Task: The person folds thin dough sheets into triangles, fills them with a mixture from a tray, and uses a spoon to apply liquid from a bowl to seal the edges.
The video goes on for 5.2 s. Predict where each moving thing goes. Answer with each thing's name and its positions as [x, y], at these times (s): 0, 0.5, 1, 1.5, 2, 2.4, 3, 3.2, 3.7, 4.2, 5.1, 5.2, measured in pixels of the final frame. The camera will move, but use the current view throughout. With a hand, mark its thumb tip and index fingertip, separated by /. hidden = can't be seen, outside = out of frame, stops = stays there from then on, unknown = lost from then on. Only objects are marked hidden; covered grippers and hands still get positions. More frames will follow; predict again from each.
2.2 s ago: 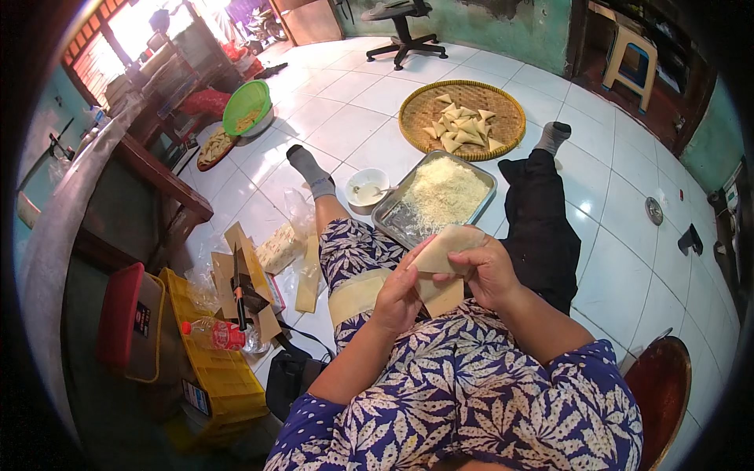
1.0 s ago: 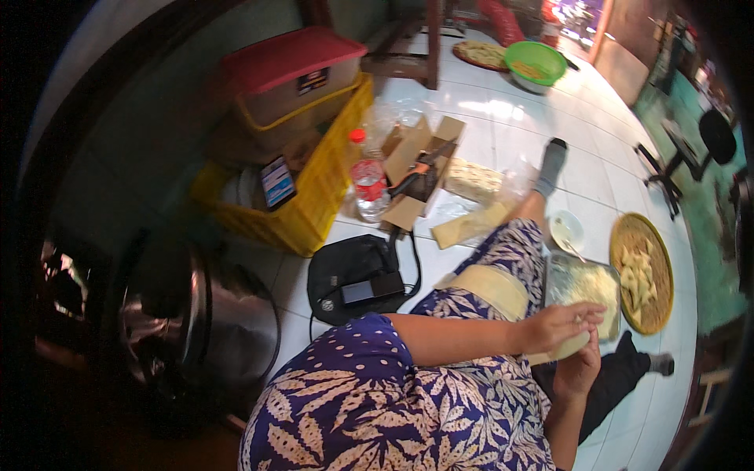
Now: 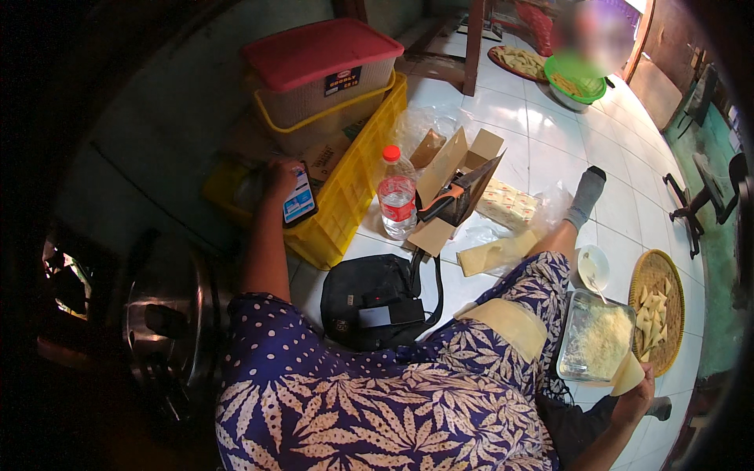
thin pale dough sheet: [628, 374] [615, 381] [572, 403] [572, 394] [621, 322] [621, 303] [617, 301] [620, 312] [612, 331] [606, 337] [613, 323] [614, 323]
left hand: [290, 173]/[300, 169] [304, 162]/[307, 150] [577, 396]/[592, 374] [571, 400]/[575, 393] [616, 339]/[622, 319] [622, 318]/[623, 301] [617, 316]/[616, 299] [617, 329]/[621, 311] [604, 344]/[616, 324] [593, 351]/[604, 335] [613, 325]/[614, 321] [613, 327]/[614, 322]
right hand: [637, 374]/[633, 374] [629, 379]/[626, 373] [584, 392]/[584, 377] [585, 396]/[590, 389] [587, 366]/[585, 361] [586, 363]/[593, 355] [578, 364]/[582, 359] [558, 366]/[561, 359] [566, 363]/[566, 360] [618, 349]/[618, 340] [571, 361]/[572, 355] [559, 358]/[560, 350]

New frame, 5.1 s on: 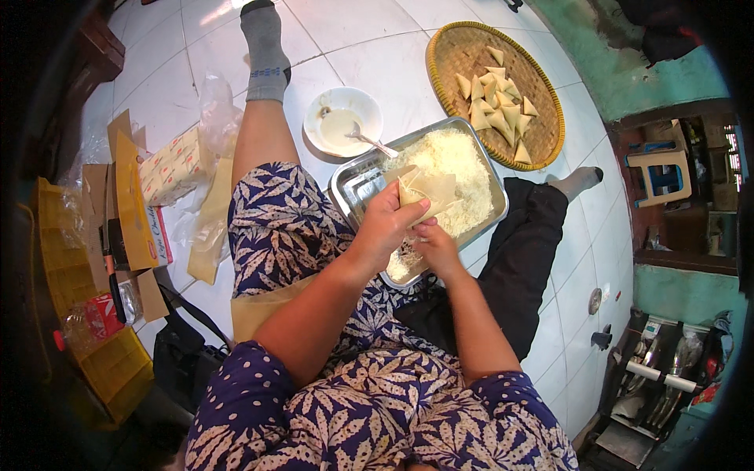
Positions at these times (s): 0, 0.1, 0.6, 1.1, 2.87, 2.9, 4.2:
thin pale dough sheet: [424, 192] [426, 190] [431, 206] [434, 214] [435, 208] [435, 208] [417, 193]
left hand: [426, 200]/[426, 181] [428, 203]/[429, 182] [427, 231]/[437, 194] [425, 235]/[430, 198] [442, 224]/[439, 210] [442, 224]/[440, 210] [420, 196]/[412, 179]
right hand: [413, 242]/[410, 234] [395, 251]/[388, 241] [427, 240]/[420, 228] [461, 222]/[455, 202] [466, 211]/[460, 189] [467, 211]/[461, 189] [440, 218]/[443, 188]

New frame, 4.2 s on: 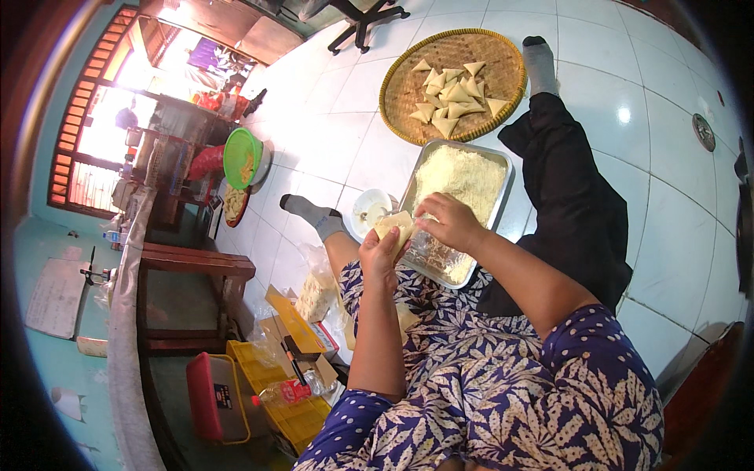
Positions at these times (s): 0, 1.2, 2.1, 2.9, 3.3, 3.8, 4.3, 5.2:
thin pale dough sheet: [395, 227] [414, 235] [420, 237] [415, 254] [404, 250] [398, 245] [402, 241] [383, 238]
left hand: [395, 227]/[393, 221] [389, 239]/[398, 223] [372, 236]/[405, 231] [399, 243]/[409, 243] [386, 242]/[394, 239] [383, 248]/[391, 244] [394, 251]/[403, 235] [386, 255]/[385, 228]
right hand: [421, 228]/[411, 210] [407, 243]/[394, 225] [417, 259]/[407, 238] [415, 263]/[412, 266] [431, 240]/[428, 229] [410, 272]/[395, 260] [414, 247]/[405, 235] [400, 258]/[387, 214]

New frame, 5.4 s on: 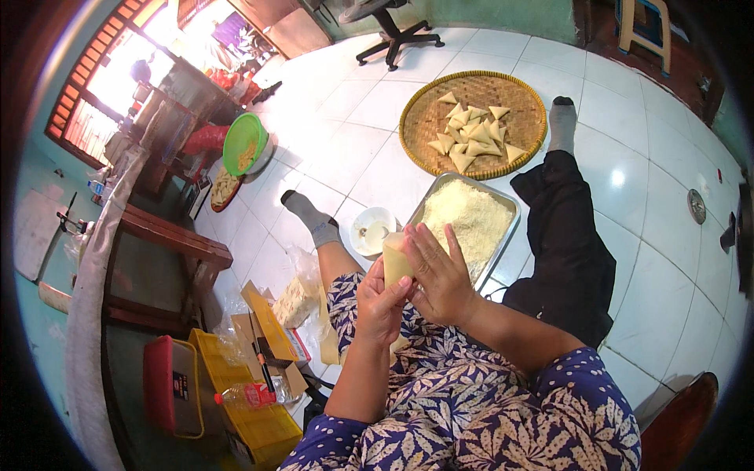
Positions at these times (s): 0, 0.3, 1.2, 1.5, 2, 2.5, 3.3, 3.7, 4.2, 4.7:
thin pale dough sheet: [397, 259] [381, 265] [400, 351] [398, 341] [393, 300] [369, 275] [361, 247] stops
metal spoon: [388, 232] [388, 232] [388, 232] [388, 232] [388, 232] [388, 232] [388, 229] [376, 227] [387, 216] [366, 229]
left hand: [407, 277]/[403, 247] [384, 281]/[381, 254] [396, 355]/[408, 316] [372, 324]/[401, 306] [361, 301]/[389, 291] [370, 275]/[376, 271] [352, 245]/[362, 239] [352, 242]/[361, 237] [354, 237]/[362, 231] [357, 237]/[367, 234]
right hand: [408, 287]/[409, 237] [437, 273]/[441, 230] [414, 368]/[385, 350] [410, 349]/[384, 325] [401, 317]/[392, 290] [373, 284]/[369, 278] [404, 225]/[408, 225] [385, 226]/[386, 224] [415, 207]/[410, 208] [392, 220]/[388, 220]

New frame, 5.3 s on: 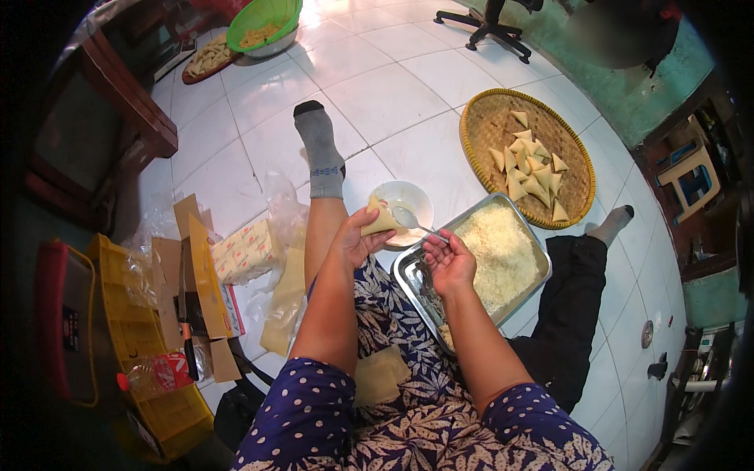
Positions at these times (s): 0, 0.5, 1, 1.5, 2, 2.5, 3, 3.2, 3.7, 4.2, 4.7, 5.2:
thin pale dough sheet: [378, 218] [373, 217] [490, 359] outside [563, 443] [533, 419] [513, 402] [496, 398] [487, 345] hidden hidden hidden
thin pale dough sheet: [378, 374] [378, 374] [378, 374] [378, 374] [378, 374] [378, 374] [378, 374] [378, 374] [378, 374] [378, 374] [378, 374] [350, 383]
left hand: [376, 210]/[386, 205] [370, 208]/[376, 206] [475, 383]/[493, 334] outside/[580, 460] [572, 453]/[576, 418] [527, 410]/[547, 392] [497, 389]/[517, 374] [484, 382]/[503, 370] [412, 385]/[414, 367] [306, 370]/[319, 368] [303, 362]/[313, 359] [308, 373]/[310, 364]
right hand: [453, 237]/[443, 232] [458, 281]/[463, 260] [477, 417]/[497, 357] outside/[564, 452] [550, 452]/[586, 439] [531, 439]/[547, 419] [517, 428]/[530, 412] [497, 422]/[502, 413] [490, 344]/[486, 328] [538, 277]/[535, 255] [479, 350]/[472, 337] [384, 364]/[392, 353]

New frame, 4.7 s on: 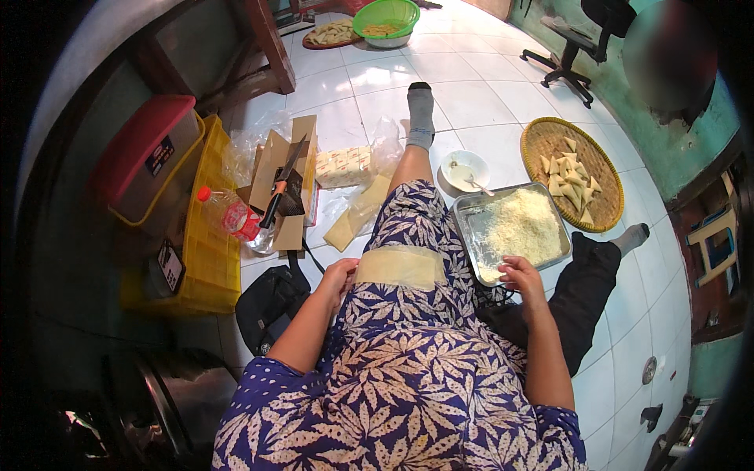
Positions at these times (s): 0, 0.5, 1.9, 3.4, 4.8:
thin pale dough sheet: [399, 267] [396, 266] [463, 285] [496, 282] [521, 197]
left hand: [353, 262]/[362, 264] [363, 254]/[367, 249] [463, 296]/[476, 256] [466, 226]/[496, 225] [518, 217]/[516, 198]
right hand: [504, 268]/[500, 262] [425, 267]/[433, 264] [495, 278]/[491, 261] [499, 315]/[504, 305] [514, 255]/[513, 247]

